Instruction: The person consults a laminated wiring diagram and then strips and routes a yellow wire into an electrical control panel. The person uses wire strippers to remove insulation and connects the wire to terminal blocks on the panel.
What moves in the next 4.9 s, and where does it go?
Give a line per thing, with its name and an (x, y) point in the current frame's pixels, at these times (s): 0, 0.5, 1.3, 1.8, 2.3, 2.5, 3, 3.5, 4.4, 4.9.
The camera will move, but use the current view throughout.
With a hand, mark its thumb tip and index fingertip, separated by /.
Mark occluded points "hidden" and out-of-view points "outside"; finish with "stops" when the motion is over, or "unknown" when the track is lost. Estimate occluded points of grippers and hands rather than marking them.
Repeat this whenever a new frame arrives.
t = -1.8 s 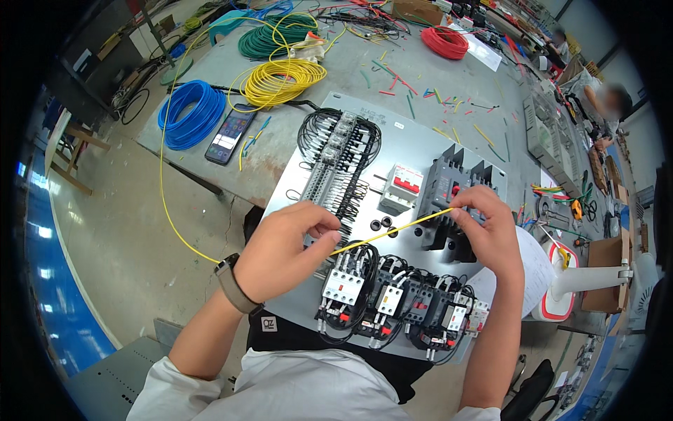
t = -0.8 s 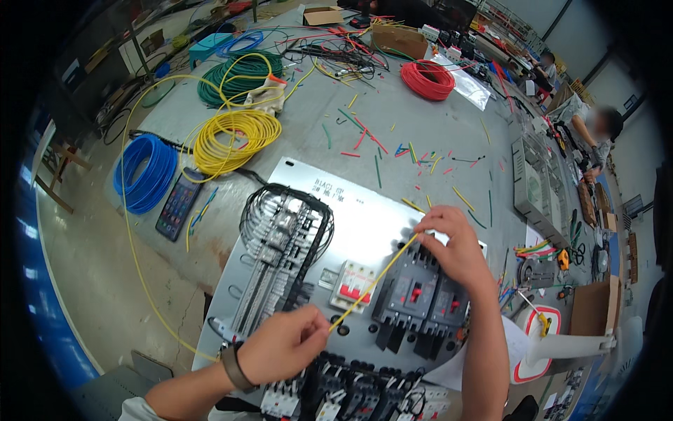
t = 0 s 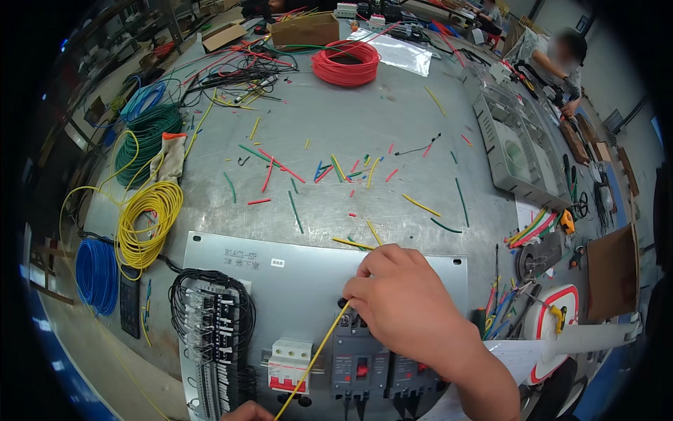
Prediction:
short yellow wire length: (312, 360) (318, 359) (313, 363) outside outside outside outside outside outside outside
long yellow wire from coil: (79, 295) (101, 321) (88, 342) (92, 396) hidden hidden (107, 412) (105, 398) (110, 396) (108, 393)
left hand: (274, 420)/outside outside (279, 411)/(281, 411) outside outside outside outside stops
right hand: (368, 302)/(361, 298) (368, 296)/(368, 293) (365, 294)/(364, 286) outside outside outside outside outside outside outside

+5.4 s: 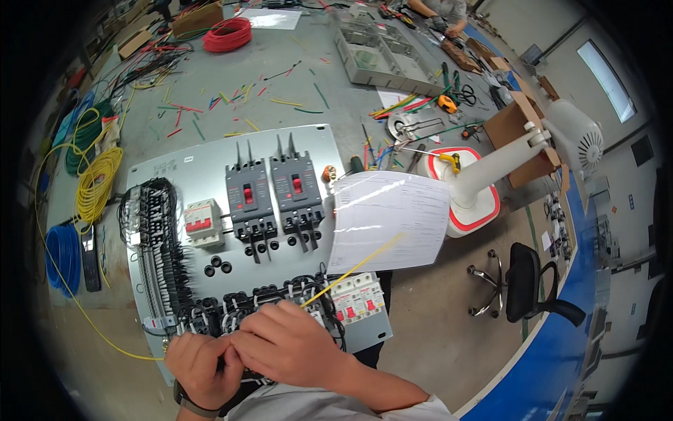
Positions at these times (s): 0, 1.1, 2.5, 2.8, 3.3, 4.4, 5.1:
long yellow wire from coil: (58, 274) (67, 237) (61, 266) (62, 267) (62, 265) (60, 267) (58, 277)
left hand: (229, 348)/(226, 345) (219, 349)/(210, 353) (225, 350)/(220, 352) (225, 351)/(220, 353) (227, 349)/(222, 353) (227, 351)/(223, 347) (225, 351)/(223, 346)

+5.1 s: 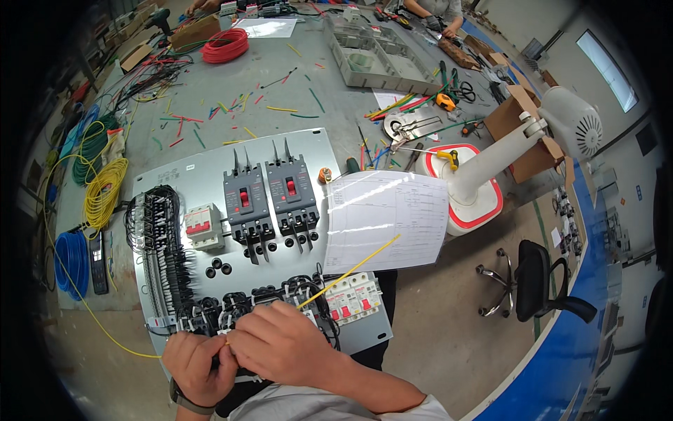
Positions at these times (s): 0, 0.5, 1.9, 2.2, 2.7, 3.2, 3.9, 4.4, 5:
short yellow wire length: (318, 295) (273, 332) (277, 305) (278, 305) (280, 304) (285, 306) stops
long yellow wire from coil: (66, 274) (68, 296) (71, 298) (72, 296) (72, 298) (70, 297) (69, 298) (69, 293) (63, 302)
left hand: (223, 348)/(221, 343) (195, 358)/(185, 352) (189, 342)/(182, 338) (189, 343)/(182, 338) (189, 343)/(183, 339) (187, 344)/(181, 340) (201, 342)/(193, 339) (196, 341)/(190, 336) (200, 344)/(194, 343)
right hand: (240, 349)/(241, 340) (283, 335)/(282, 330) (306, 303)/(302, 297) (306, 302)/(303, 296) (306, 303)/(301, 297) (305, 305)/(302, 300) (305, 307)/(302, 302) (304, 306)/(301, 300) (312, 307)/(310, 300)

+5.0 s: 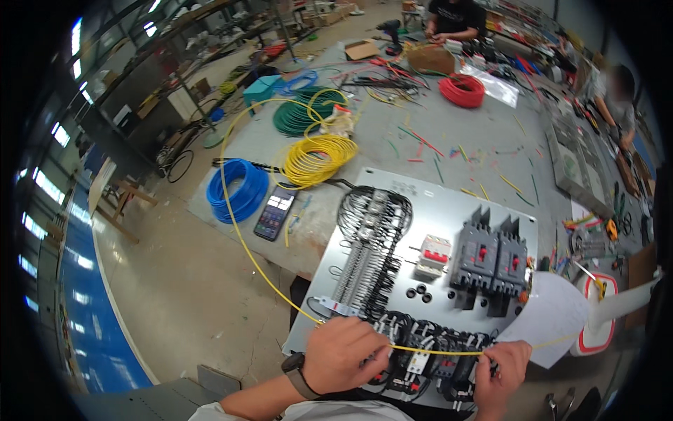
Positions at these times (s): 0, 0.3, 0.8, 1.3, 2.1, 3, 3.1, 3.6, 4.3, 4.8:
short yellow wire length: (478, 354) (484, 352) (502, 298) (509, 279) (500, 272) (497, 265) (495, 264) (499, 244) (500, 193) (580, 269)
long yellow wire from coil: (236, 226) (233, 237) (239, 255) (238, 211) (262, 201) (265, 199) (268, 199) (289, 200) (371, 224) (267, 222)
orange-handled wire strippers: hidden hidden hidden hidden (570, 308) (564, 305) (573, 301) hidden (480, 356) (468, 351)
laminated wiring diagram: (549, 318) (549, 318) (549, 318) (549, 318) (530, 335) (526, 334) (534, 331) (550, 330) stops
left hand: (382, 348)/(382, 346) (388, 353)/(383, 351) (398, 343)/(390, 346) (394, 333)/(391, 333) (389, 329)/(386, 328) (384, 326)/(383, 325) (382, 324)/(382, 324) (379, 318)/(375, 320) (408, 331)/(401, 332) (441, 351)/(439, 348)
right hand: (482, 360)/(488, 355) (493, 358)/(498, 352) (516, 340)/(519, 332) (505, 338)/(509, 332) (550, 313)/(546, 321) (569, 316)/(572, 309) (575, 312)/(578, 305) (618, 366)/(626, 340) (463, 364)/(477, 338) (450, 357)/(467, 328)

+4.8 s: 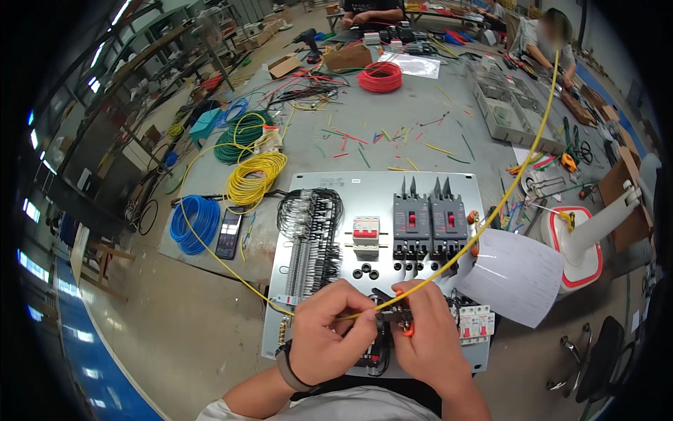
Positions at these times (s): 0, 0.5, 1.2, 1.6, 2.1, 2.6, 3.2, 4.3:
short yellow wire length: (503, 202) (512, 200) (489, 206) (466, 199) (410, 217) (378, 263) (374, 269) (335, 295)
long yellow wire from coil: (195, 232) (194, 238) (201, 245) (190, 253) (205, 251) (221, 253) (221, 250) (246, 282)
orange-handled wire strippers: (400, 310) (389, 314) (384, 332) (379, 353) (374, 357) (474, 244) (445, 233) (445, 233)
left hand: (372, 314)/(370, 312) (371, 321)/(366, 316) (339, 319)/(364, 304) (333, 308)/(392, 333) (333, 309)/(383, 321) (343, 342)/(361, 338) (389, 376)/(357, 382) outside
right hand: (396, 322)/(401, 290) (387, 321)/(390, 287) (381, 335)/(381, 308) (367, 355)/(368, 332) (369, 349)/(372, 331) (459, 253)/(470, 233) (398, 324)/(395, 299) (359, 375)/(358, 347)

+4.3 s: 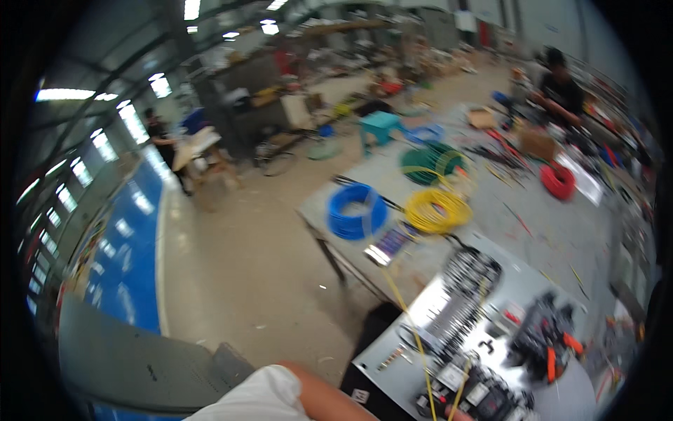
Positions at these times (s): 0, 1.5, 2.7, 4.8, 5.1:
short yellow wire length: (470, 353) (421, 371) (528, 317) (470, 377) (483, 393)
long yellow wire from coil: (400, 300) (369, 246) (519, 252) (497, 226) (523, 261)
left hand: outside (370, 290)/(381, 308) (519, 306)/(499, 347) (478, 284)/(485, 316) (494, 309)/(491, 345)
right hand: outside/(453, 400) outside (466, 393)/(438, 398) outside outside

